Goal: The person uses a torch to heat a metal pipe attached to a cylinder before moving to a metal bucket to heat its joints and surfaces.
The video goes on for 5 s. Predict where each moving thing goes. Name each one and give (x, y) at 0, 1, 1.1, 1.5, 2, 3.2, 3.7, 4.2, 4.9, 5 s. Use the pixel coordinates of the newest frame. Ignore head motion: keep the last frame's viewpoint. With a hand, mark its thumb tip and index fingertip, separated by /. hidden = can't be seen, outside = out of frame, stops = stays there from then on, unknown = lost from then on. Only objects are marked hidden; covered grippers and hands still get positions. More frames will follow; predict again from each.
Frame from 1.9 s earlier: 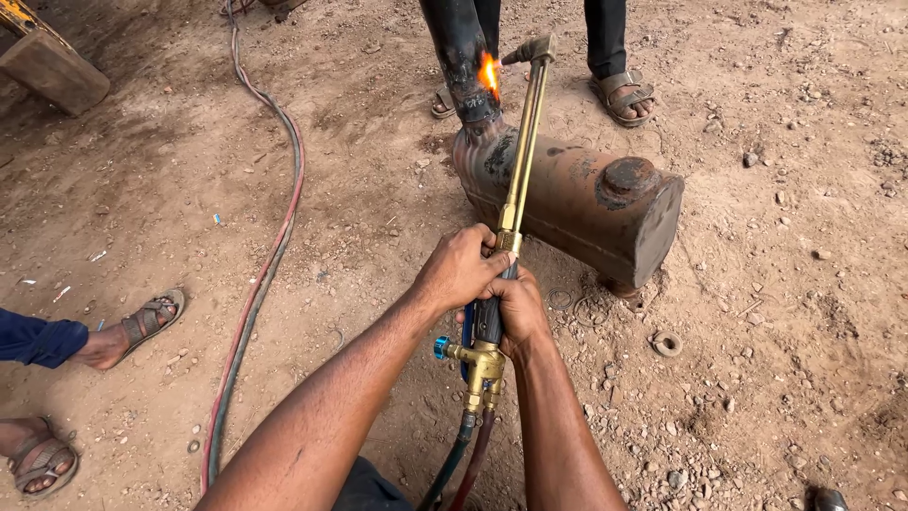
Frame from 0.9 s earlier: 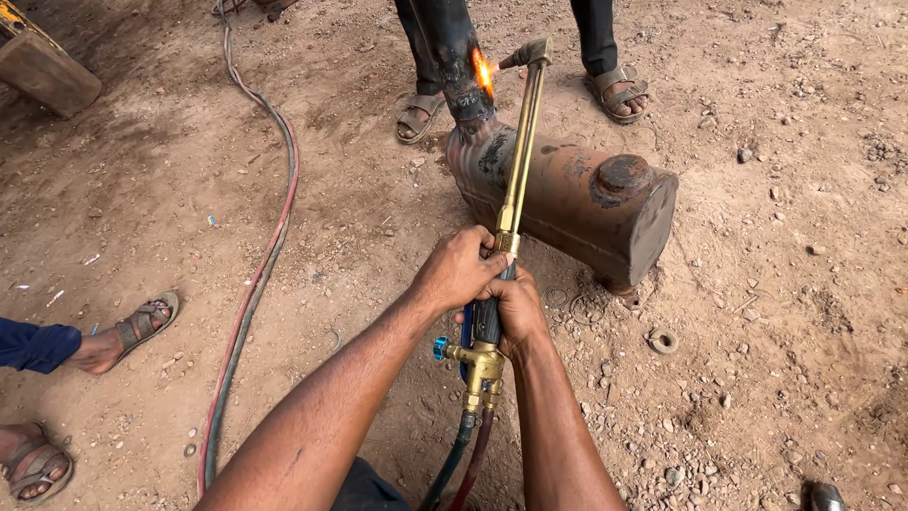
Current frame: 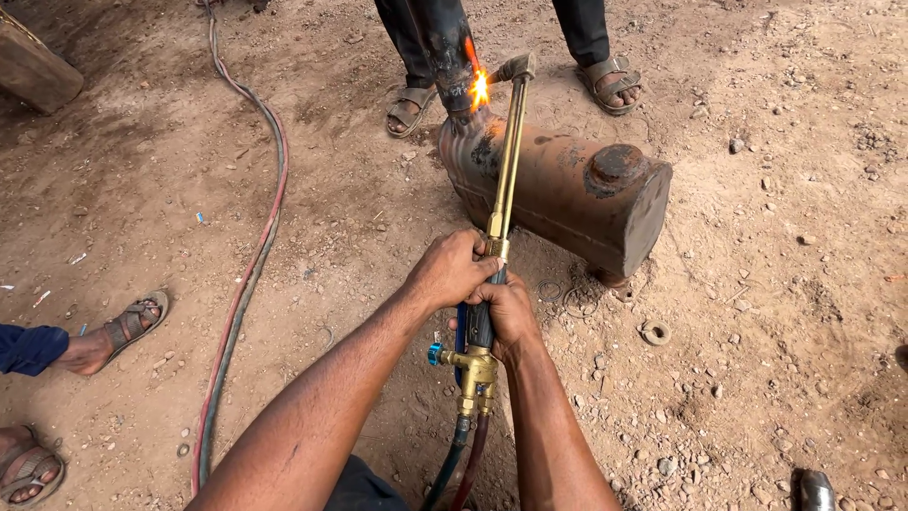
brass gas cutting torch: (497, 246) (499, 237) (499, 240) (495, 254) (499, 237) (452, 230) (504, 203) (494, 219) stops
left hand: (498, 264)/(480, 256) (496, 252)/(479, 243) (497, 255)/(479, 248) (499, 270)/(484, 268) (499, 252)/(480, 244) (455, 189)/(452, 205) (498, 176)/(498, 188) (487, 192)/(492, 201) stops
right hand: (472, 295)/(471, 277) (471, 290)/(470, 267) (472, 292)/(471, 271) (471, 298)/(471, 282) (471, 288)/(469, 270) (447, 300)/(462, 261) (508, 284)/(521, 218) (502, 288)/(520, 235) stops

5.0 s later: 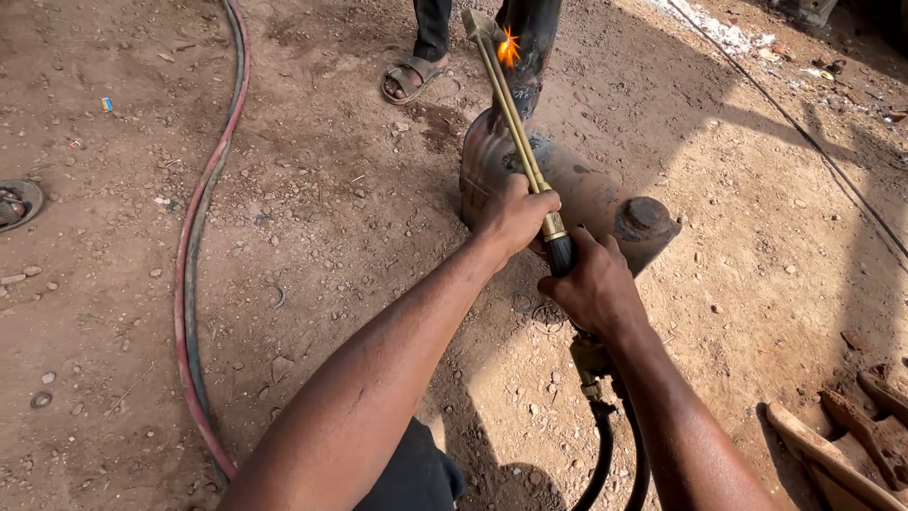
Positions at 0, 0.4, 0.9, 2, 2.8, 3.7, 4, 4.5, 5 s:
brass gas cutting torch: (552, 224) (549, 229) (547, 232) (544, 237) (541, 242) (541, 251) stops
left hand: (555, 202)/(545, 206) (553, 204)/(543, 208) (551, 211)/(544, 218) (545, 216)/(543, 220) (545, 235)/(544, 243) (545, 241)/(544, 247) (542, 244)/(541, 251) (543, 246)/(542, 254) (550, 239)/(547, 250)
right hand: (542, 288)/(564, 252) (543, 290)/(563, 252) (544, 293)/(563, 254) (545, 296)/(562, 255) (546, 300)/(562, 252) stops

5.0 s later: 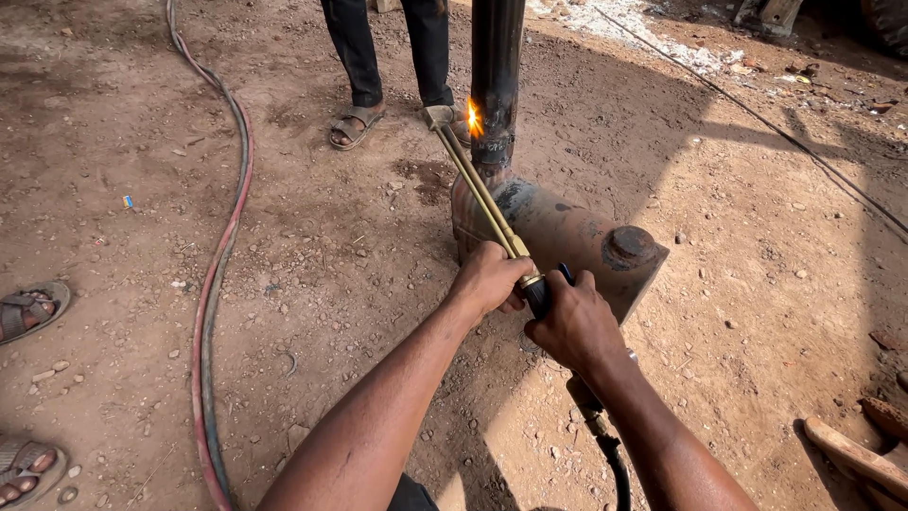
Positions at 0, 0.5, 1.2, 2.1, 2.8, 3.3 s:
brass gas cutting torch: (528, 275) (527, 277) (527, 280) (527, 282) (493, 288) (455, 292)
left hand: (529, 264)/(529, 274) (528, 268)/(530, 276) (527, 269)/(529, 277) (529, 272)/(530, 278) (486, 277)/(484, 290) (448, 274)/(447, 292)
right hand: (537, 329)/(550, 285) (537, 332)/(550, 289) (537, 334)/(550, 291) (539, 336)/(551, 293) (513, 348)/(528, 297) (501, 346)/(516, 304)

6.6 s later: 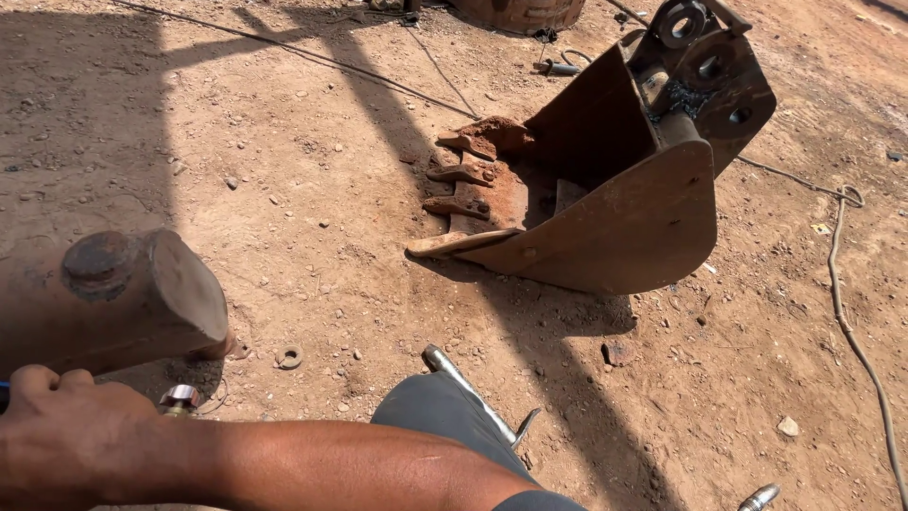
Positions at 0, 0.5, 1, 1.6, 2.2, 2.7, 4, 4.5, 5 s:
brass gas cutting torch: (6, 397) (17, 404) outside (73, 384) (75, 375) (75, 372) (99, 381) (95, 378) (82, 362)
right hand: outside (11, 501)/outside (48, 491)/(33, 414) (146, 416)/(130, 363) (149, 411)/(125, 350) (148, 412)/(122, 353) (179, 418)/(159, 363) (174, 417)/(155, 362) (160, 412)/(144, 350)

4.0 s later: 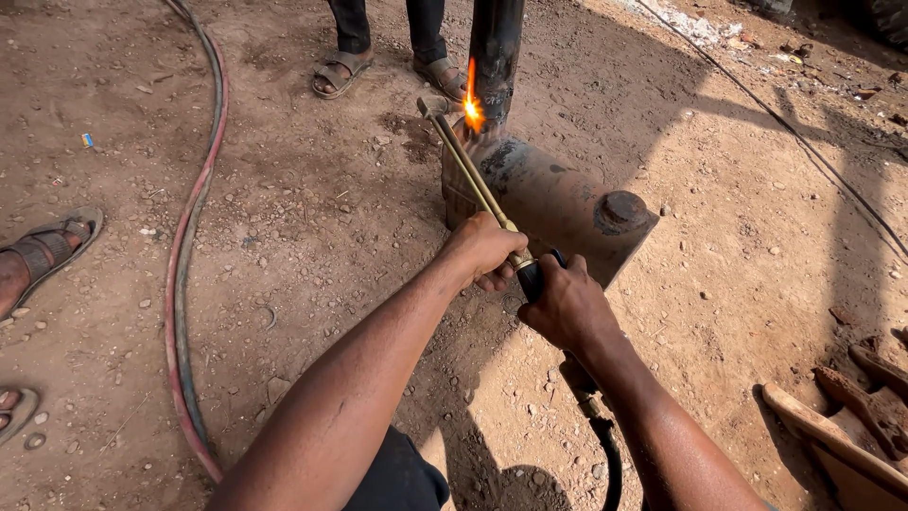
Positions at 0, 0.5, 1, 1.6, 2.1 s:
brass gas cutting torch: (519, 257) (523, 254) (530, 241) (536, 238) (557, 266)
left hand: (516, 246)/(513, 256) (522, 240)/(517, 253) (530, 226)/(526, 238) (538, 219)/(529, 231) (549, 247)/(548, 259)
right hand: (530, 314)/(545, 275) (531, 312)/(547, 273) (533, 302)/(552, 262) (537, 294)/(554, 254) (559, 326)/(566, 300)

